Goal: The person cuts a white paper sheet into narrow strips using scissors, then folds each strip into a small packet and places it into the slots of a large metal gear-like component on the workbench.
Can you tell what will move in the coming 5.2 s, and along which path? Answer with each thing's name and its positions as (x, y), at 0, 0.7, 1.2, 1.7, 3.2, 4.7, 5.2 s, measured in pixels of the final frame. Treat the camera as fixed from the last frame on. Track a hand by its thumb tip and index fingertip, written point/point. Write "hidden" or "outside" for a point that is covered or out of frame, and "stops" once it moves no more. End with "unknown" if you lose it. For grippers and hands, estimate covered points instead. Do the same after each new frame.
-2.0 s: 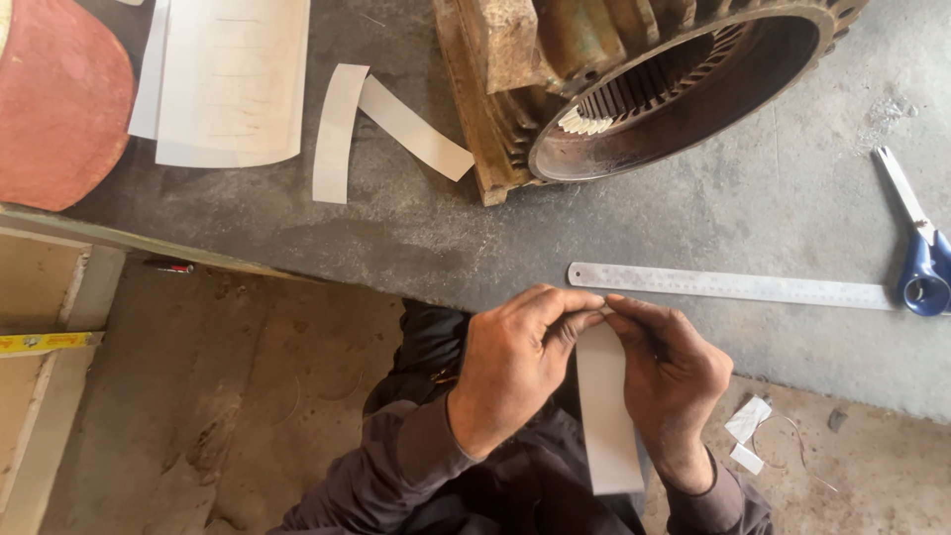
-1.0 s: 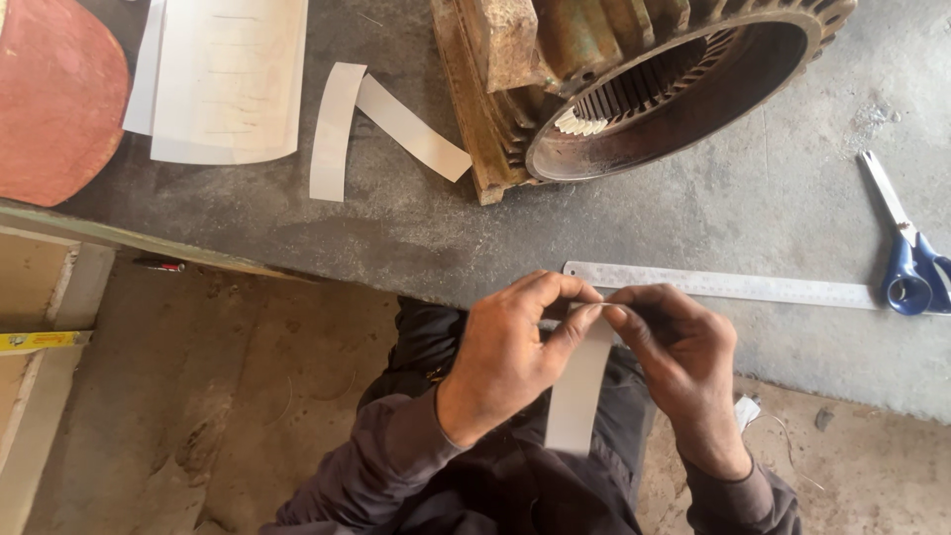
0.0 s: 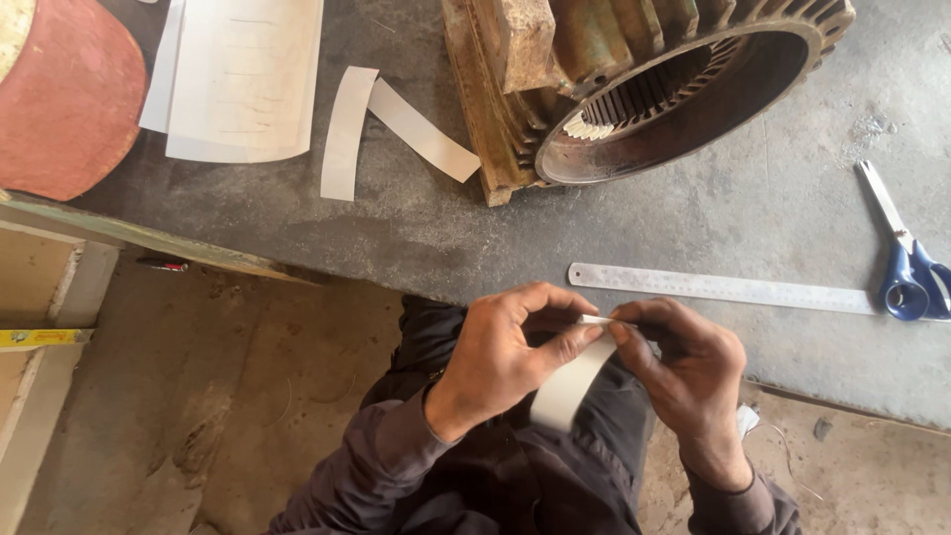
white paper strip: (572, 377) (556, 387) (559, 399) (548, 393) (569, 386) (560, 370) (520, 279)
left hand: (595, 336)/(590, 317) (586, 339)/(587, 332) (586, 342)/(588, 331) (526, 309)/(533, 303) (588, 321)/(589, 298) (582, 328)/(577, 316) (530, 291)/(523, 277)
right hand: (615, 328)/(618, 313) (617, 341)/(608, 335) (607, 347)/(609, 333) (591, 391)/(593, 356) (606, 325)/(612, 305) (611, 331)/(610, 319) (622, 299)/(629, 263)

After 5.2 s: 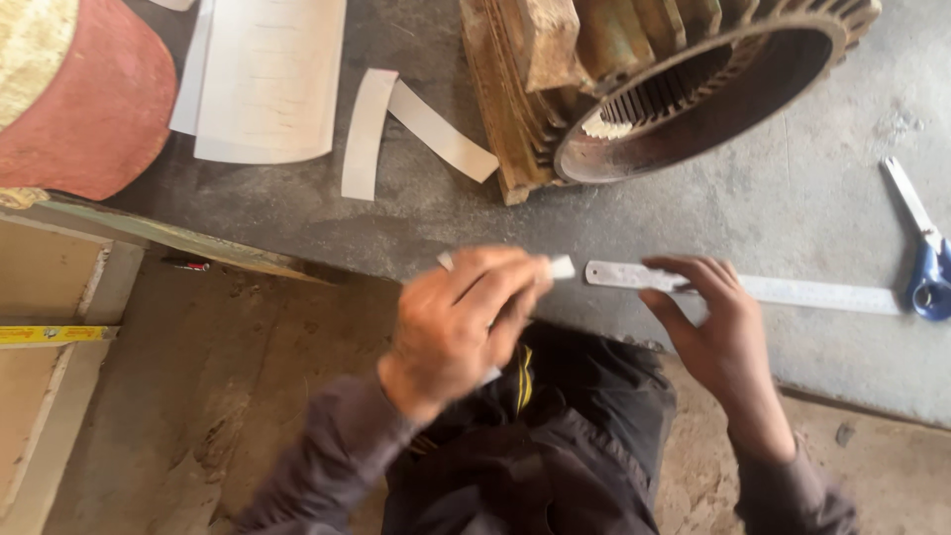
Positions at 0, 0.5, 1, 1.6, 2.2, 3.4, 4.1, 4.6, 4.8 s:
white paper strip: (538, 276) (516, 275) (520, 286) (526, 279) (523, 285) (632, 265) (578, 303) (518, 307) (485, 279)
steel ruler: (770, 290) (792, 287) (779, 296) (792, 290) (807, 306) stops
left hand: (547, 289)/(540, 275) (599, 332)/(582, 281) (625, 371)/(582, 300) (616, 362)/(592, 281) (608, 362)/(580, 284) (468, 247)/(448, 209) (574, 283)/(583, 268) (523, 322)/(529, 322) (492, 297)/(495, 298)
right hand: (639, 298)/(646, 261) (630, 262)/(629, 240) (610, 274)/(605, 262) (607, 259)/(608, 243) (611, 298)/(611, 282) (686, 325)/(698, 312) (632, 365)/(644, 354) (666, 347)/(674, 333) (662, 351)/(671, 335)

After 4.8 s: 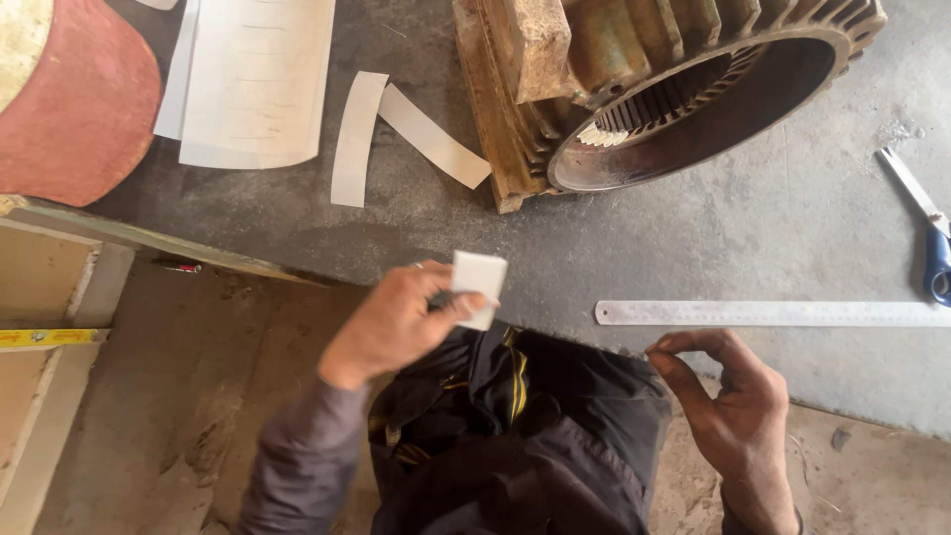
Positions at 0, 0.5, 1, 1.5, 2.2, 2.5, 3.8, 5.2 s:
white paper strip: (478, 288) (564, 391) (515, 364) (596, 389) (609, 396) (576, 358) (541, 348) (509, 299)
left hand: (486, 307)/(489, 307) (551, 408)/(546, 393) (507, 380)/(500, 376) (581, 405)/(567, 394) (593, 413)/(583, 398) (563, 379)/(541, 374) (535, 369)/(520, 370) (591, 285)/(579, 272)
right hand: (658, 362)/(668, 346) (582, 361)/(584, 348) (642, 371)/(644, 358) (624, 374)/(627, 360) (627, 376)/(629, 363) (658, 365)/(657, 350) (676, 363)/(674, 348) (629, 329)/(634, 297)

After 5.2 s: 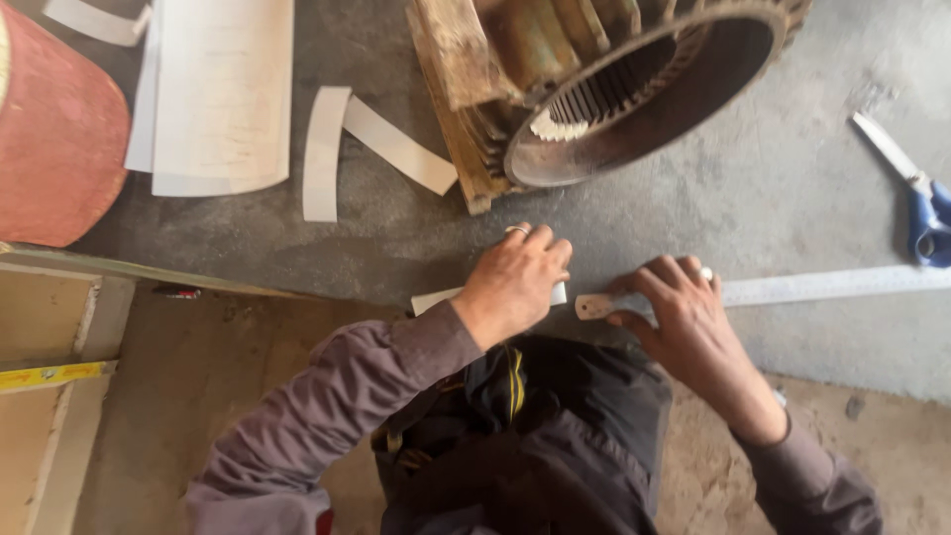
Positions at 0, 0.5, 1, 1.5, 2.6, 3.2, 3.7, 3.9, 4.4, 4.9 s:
white paper strip: (490, 299) (536, 403) (552, 399) (486, 351) (505, 287) (504, 288) (506, 297) (508, 295) (508, 282) (510, 298)
steel ruler: (776, 288) (767, 289) (776, 294) (778, 340) (774, 278) (768, 278) (765, 280) (765, 273) (790, 273) (766, 279)
left hand: (570, 278)/(558, 266) (553, 399)/(544, 383) (568, 398)/(564, 377) (504, 332)/(492, 327) (620, 369)/(570, 315) (603, 363)/(577, 303) (599, 361)/(582, 308) (600, 362)/(582, 308) (594, 351)/(571, 288) (571, 349)/(562, 293)
right hand: (612, 319)/(613, 287) (611, 326)/(614, 295) (616, 331)/(622, 312) (601, 400)/(603, 383) (597, 272)/(602, 263) (592, 283)/(591, 268) (597, 292)/(587, 284) (599, 280)/(589, 275) (588, 265)/(586, 253) (596, 295)/(589, 277)

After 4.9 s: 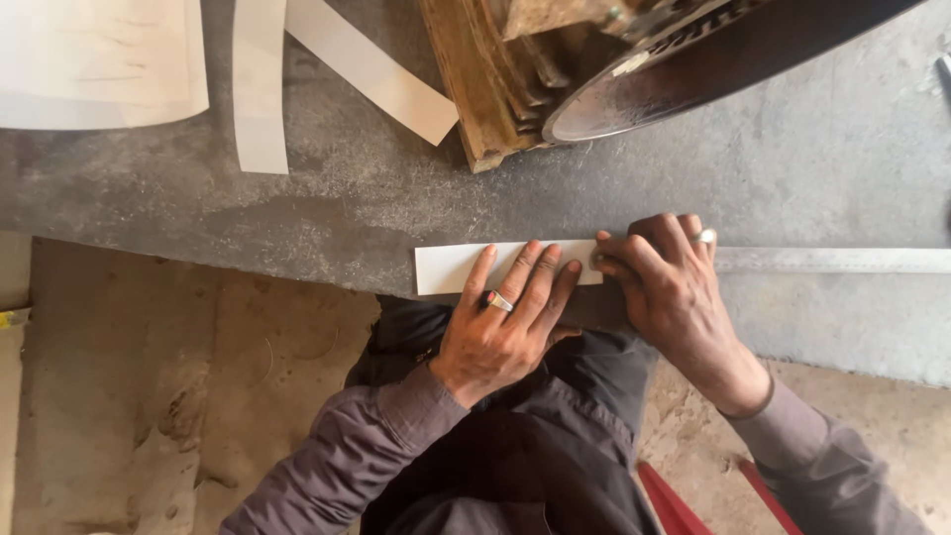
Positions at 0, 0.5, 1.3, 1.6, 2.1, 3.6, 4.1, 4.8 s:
white paper strip: (508, 265) (510, 255) (557, 277) (585, 293) (588, 259) (679, 131) (683, 121) (679, 149)
steel ruler: (814, 259) (853, 277) (821, 268) stops
left hand: (578, 325)/(572, 262) (580, 322)/(575, 258) (468, 265)/(446, 213) (508, 271)/(514, 256) (502, 267)/(507, 234) (503, 203)/(495, 164) (502, 208)/(498, 173) (506, 216)/(501, 187)
right hand: (609, 264)/(603, 242) (642, 268)/(634, 258) (655, 289)/(667, 267) (674, 279)/(685, 258) (669, 268)/(682, 246) (642, 103)/(660, 71) (655, 75)/(660, 52) (635, 64)/(661, 50)

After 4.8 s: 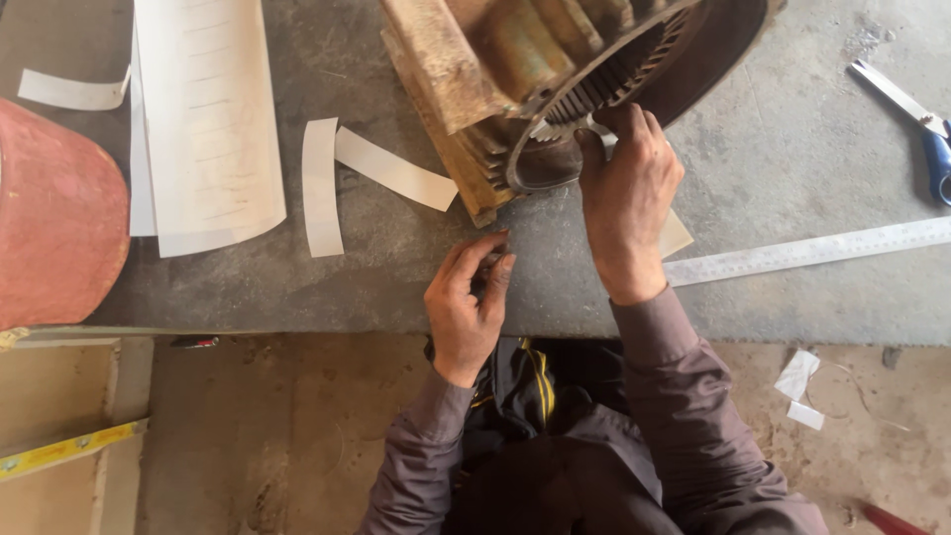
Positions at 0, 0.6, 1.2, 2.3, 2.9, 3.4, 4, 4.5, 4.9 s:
white paper strip: (639, 181) (611, 140) (617, 151) (611, 149) (604, 141) (595, 130) (587, 122) (583, 116) hidden
right hand: (586, 129)/(602, 116) (592, 138)/(609, 122) (584, 147)/(616, 125) (604, 164)/(623, 139) (605, 155)/(625, 125) (598, 135)/(619, 119) (597, 128)/(604, 127) (598, 122)/(611, 120) (579, 68)/(555, 30)

